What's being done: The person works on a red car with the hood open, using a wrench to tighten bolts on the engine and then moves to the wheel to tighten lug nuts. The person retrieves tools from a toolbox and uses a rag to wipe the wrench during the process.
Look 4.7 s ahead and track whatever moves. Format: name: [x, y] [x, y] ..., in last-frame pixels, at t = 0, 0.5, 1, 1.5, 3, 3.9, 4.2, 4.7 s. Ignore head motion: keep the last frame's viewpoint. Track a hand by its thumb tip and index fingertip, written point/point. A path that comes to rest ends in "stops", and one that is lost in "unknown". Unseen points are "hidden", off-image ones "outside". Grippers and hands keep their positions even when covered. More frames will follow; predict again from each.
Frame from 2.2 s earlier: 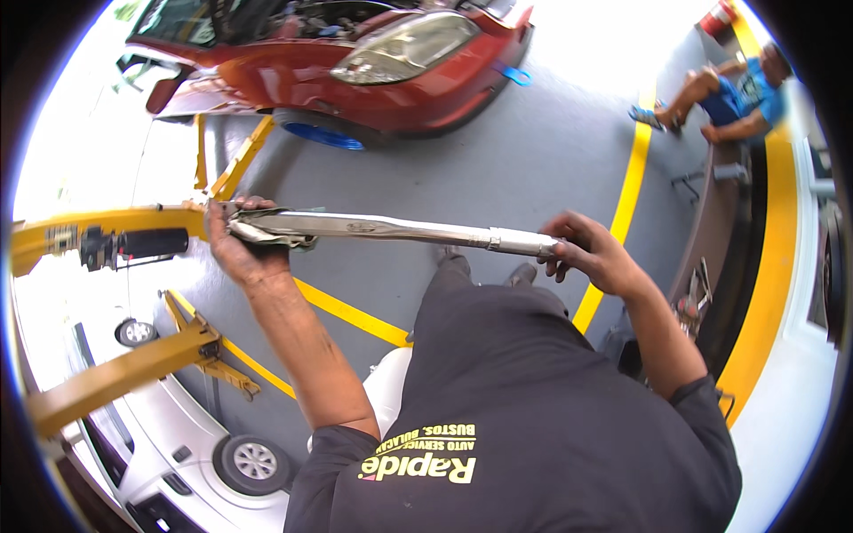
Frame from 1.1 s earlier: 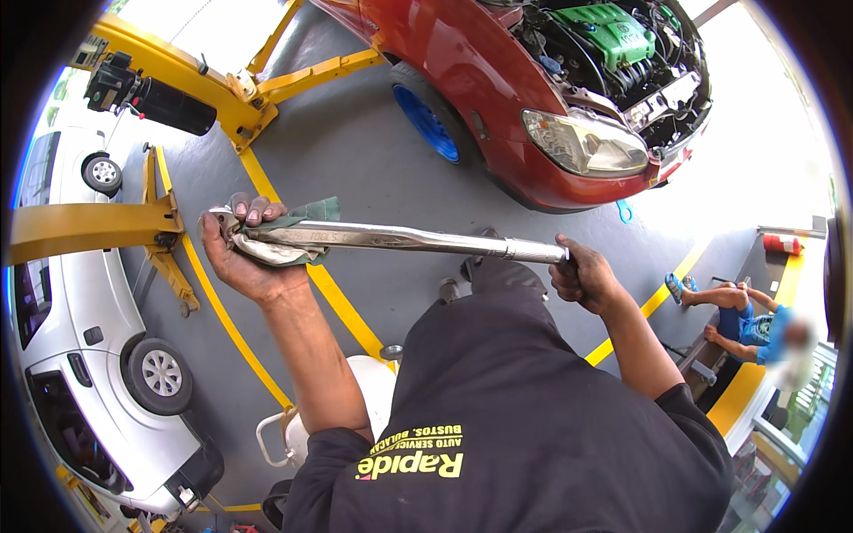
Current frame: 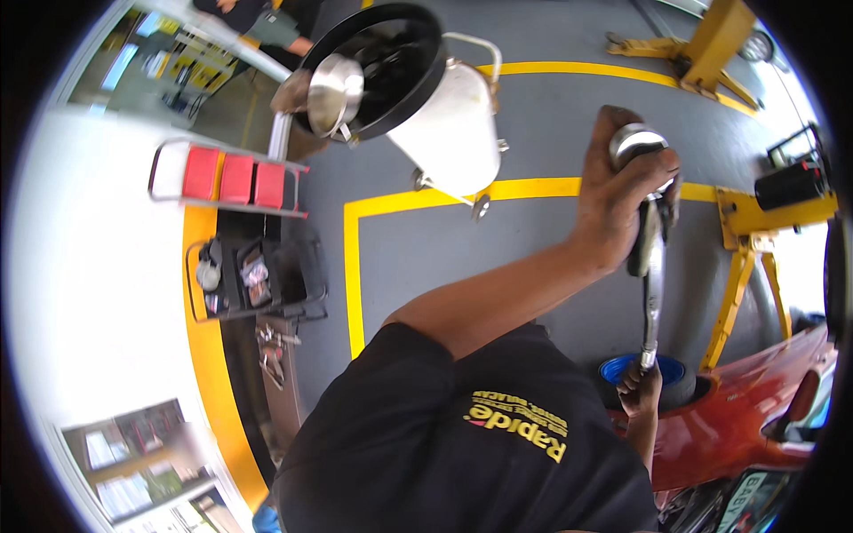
long chrome torque wrench: [653, 273] [331, 306] [259, 363] [202, 285] [263, 7] outside outside outside
dirty green rag: [650, 229] [300, 302] [240, 384] [197, 299] [258, 12] outside outside outside
short chrome socket adapter: hidden [309, 265] hidden hidden hidden outside outside outside
left hand: [665, 162]/[646, 144] [310, 317]/[287, 279] [243, 389]/[233, 368] [204, 298]/[189, 277] [262, 10]/[263, 9] outside outside outside
right hand: [643, 358]/[638, 366] [335, 277]/[346, 281] [266, 354]/[288, 357] [194, 286]/[219, 295] [256, 2]/[265, 11] outside outside outside

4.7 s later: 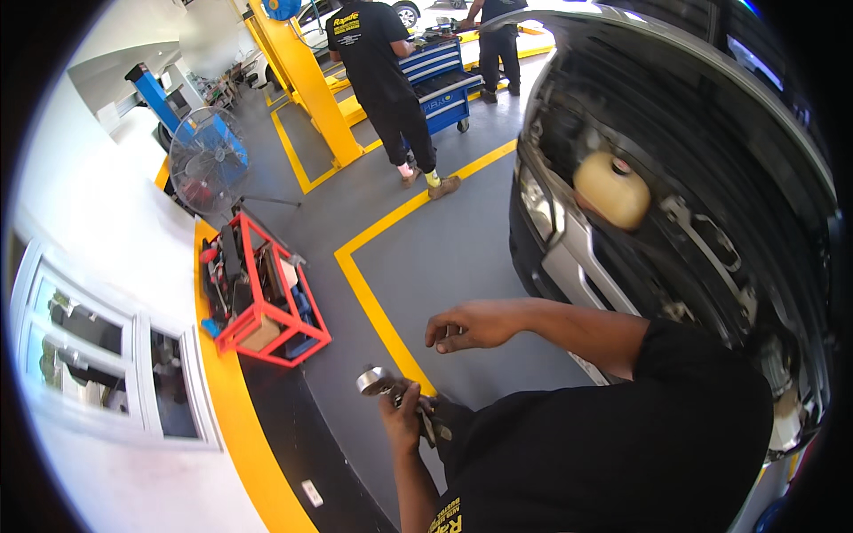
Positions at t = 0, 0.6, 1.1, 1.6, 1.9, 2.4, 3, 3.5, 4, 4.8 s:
long chrome torque wrench: [397, 396] [349, 231] [361, 176] hidden hidden hidden [466, 122] [480, 134] [476, 138] [472, 136]
dirty green rag: [429, 420] [356, 242] hidden hidden hidden hidden hidden hidden hidden hidden
long chrome extension bar: hidden hidden hidden hidden hidden hidden hidden hidden [424, 74] [423, 57]
short chrome socket adapter: [450, 330] [462, 167] [460, 92] [477, 123] [487, 118] [460, 64] [408, 72] [417, 71] [425, 70] [430, 64]
blue tool drawer with silver handle: [431, 51] [431, 51] [431, 51] [431, 51] [431, 51] [431, 51] [419, 67] [425, 67] [435, 79] [435, 79]
left hand: [414, 383]/[411, 385] [359, 224]/[356, 227] [373, 179]/[371, 181] [380, 140]/[378, 141] [387, 133]/[385, 133] [405, 136]/[404, 137] [463, 129]/[463, 130] [472, 138]/[473, 139] stops
right hand: [443, 349]/[436, 341] [455, 161]/[457, 165] [454, 88]/[458, 92] [470, 116]/[473, 123] [481, 111]/[482, 118] [458, 61]/[459, 66] [407, 67]/[405, 71] [417, 69]/[415, 72] [424, 71]/[424, 68] [422, 55]/[423, 54]

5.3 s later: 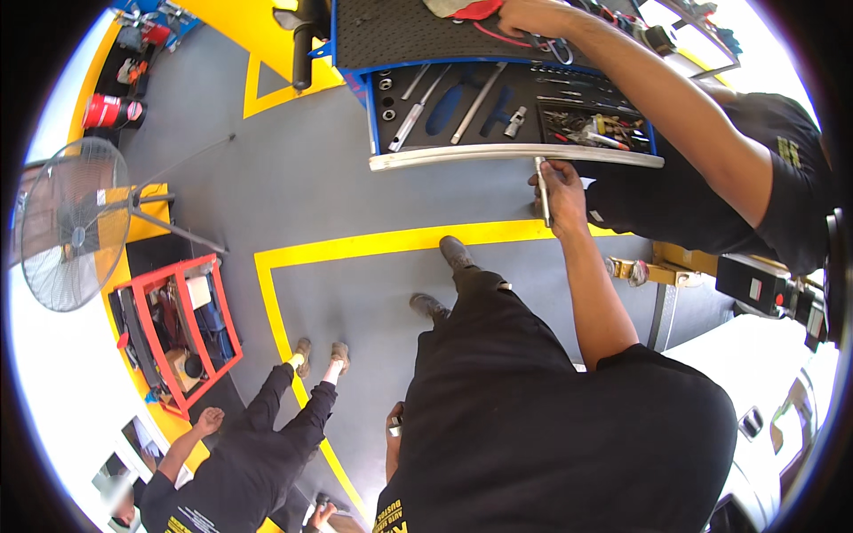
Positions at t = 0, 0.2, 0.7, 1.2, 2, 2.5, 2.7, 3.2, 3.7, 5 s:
long chrome torque wrench: [396, 426] [403, 420] [332, 398] [258, 421] [240, 481] outside outside outside outside outside
dirty green rag: hidden [406, 405] [355, 419] [282, 443] [243, 479] [278, 522] outside outside outside outside
long chrome extension bar: [544, 193] [550, 177] [313, 310] [205, 432] [214, 497] outside outside outside outside outside
left hand: [411, 406]/[415, 406] [415, 409]/[412, 405] [345, 392]/[342, 388] [256, 421]/[253, 412] [232, 479]/[235, 477] [273, 526]/[277, 525] outside outside outside outside
right hand: [545, 163]/[544, 165] [549, 150]/[543, 152] [321, 313]/[304, 310] [204, 435]/[213, 438] [221, 501]/[224, 496] outside outside outside outside outside

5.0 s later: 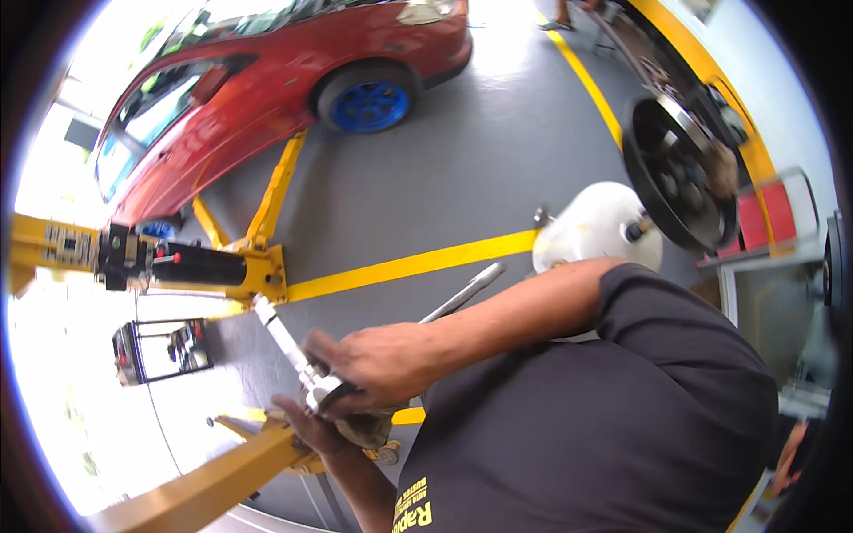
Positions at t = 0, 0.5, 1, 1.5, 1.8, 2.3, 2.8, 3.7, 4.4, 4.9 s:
long chrome torque wrench: [424, 321] [348, 155] [404, 110] [397, 105] [405, 112] [399, 99] [409, 116] [411, 121] [404, 108] [408, 119]
dirty green rag: [363, 425] [298, 194] [382, 140] [374, 143] [372, 141] [374, 142] [371, 146] stops
long chrome extension bar: [289, 346] [291, 161] [368, 118] [366, 113] [372, 118] [366, 111] [373, 118] stops
small lug nut socket: [264, 309] [290, 144] [366, 110] [364, 105] [370, 111] [363, 104] [371, 110] stops
left hand: [266, 400]/[303, 360] [294, 169]/[300, 172] [376, 125]/[377, 132] [372, 119]/[375, 125] [370, 117]/[372, 122] [372, 114]/[372, 119] [373, 115]/[376, 125] stops
right hand: [343, 409]/[328, 357] [406, 136]/[418, 132] [430, 85]/[435, 84] [418, 85]/[424, 80] [442, 98]/[447, 95] [422, 78]/[429, 73] [443, 103]/[446, 101] [447, 115]/[449, 112] [433, 91]/[438, 88] [442, 109]/[445, 106]

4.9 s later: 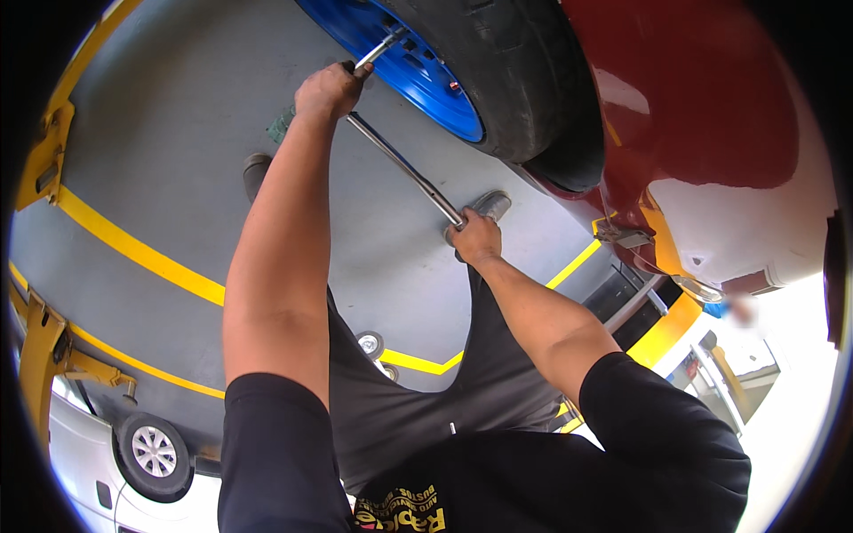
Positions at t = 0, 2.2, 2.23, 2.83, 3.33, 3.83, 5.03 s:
long chrome torque wrench: [404, 165] [442, 203] [445, 201] [432, 187] [415, 202] [426, 181] [419, 173]
dirty green rag: [281, 125] [349, 104] [349, 102] [387, 108] [360, 121] [328, 96] [331, 105]
long chrome extension bar: [373, 55] hidden hidden [408, 67] [381, 78] hidden [396, 59]
small lug nut socket: [395, 37] hidden hidden [423, 56] [393, 68] hidden [406, 51]
left hand: [372, 63]/[351, 75] [429, 70]/[415, 61] [432, 69]/[417, 61] [420, 65]/[404, 70] [392, 71]/[385, 79] [392, 64]/[388, 63] [405, 56]/[390, 61]
right hand: [454, 228]/[464, 220] [489, 275]/[506, 273] [491, 274]/[508, 271] [482, 251]/[494, 241] [483, 274]/[497, 259] [478, 252]/[495, 242] [466, 229]/[477, 216]

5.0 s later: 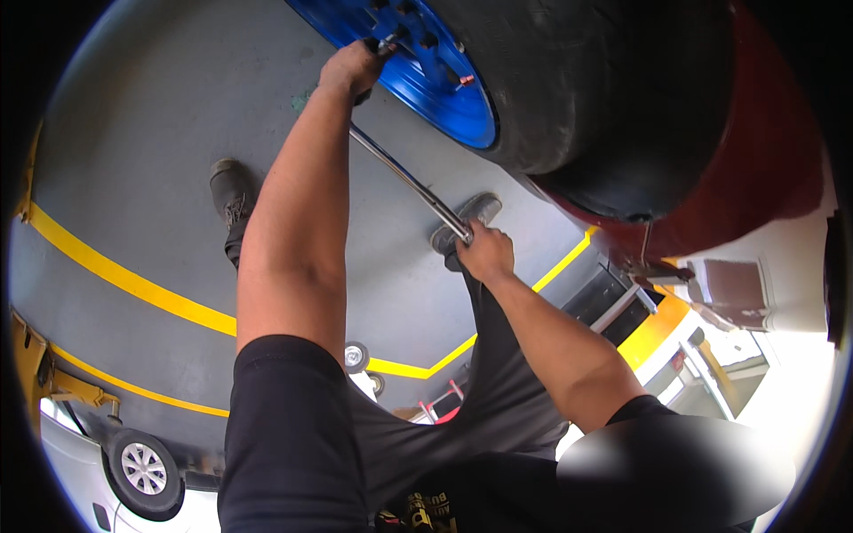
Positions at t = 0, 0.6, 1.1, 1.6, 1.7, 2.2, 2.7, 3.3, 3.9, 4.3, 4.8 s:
long chrome torque wrench: [407, 179] [404, 191] [398, 175] [412, 173] [410, 165] [389, 161] [378, 150] [377, 149] [421, 196] [414, 187] [442, 204]
dirty green rag: [307, 101] [354, 96] [269, 89] [294, 72] [293, 73] [275, 81] [270, 78] [286, 114] [306, 145] [260, 152] [272, 154]
long chrome extension bar: [382, 48] [377, 47] [352, 20] [356, 20] [356, 20] [359, 19] [362, 14] [330, 41] [354, 54] stops
small lug nut socket: [395, 39] [392, 37] [366, 11] [370, 11] [370, 11] [373, 12] [368, 13] [362, 14] [384, 22] stops
left hand: [394, 45]/[375, 51] [380, 46]/[375, 57] [356, 22]/[348, 29] [366, 16]/[357, 17] [374, 16]/[360, 18] [366, 15]/[362, 17] [370, 17]/[355, 13] [322, 75]/[307, 73] [355, 80]/[336, 85] [347, 68]/[329, 77] [355, 71]/[337, 83]
right hand: [459, 240]/[470, 225] [465, 277]/[483, 265] [474, 261]/[490, 245] [475, 258]/[503, 247] [478, 261]/[505, 249] [445, 226]/[457, 217] [430, 207]/[440, 203] [434, 211]/[444, 208] [500, 290]/[520, 284] [477, 262]/[488, 248] [523, 309]/[542, 294]

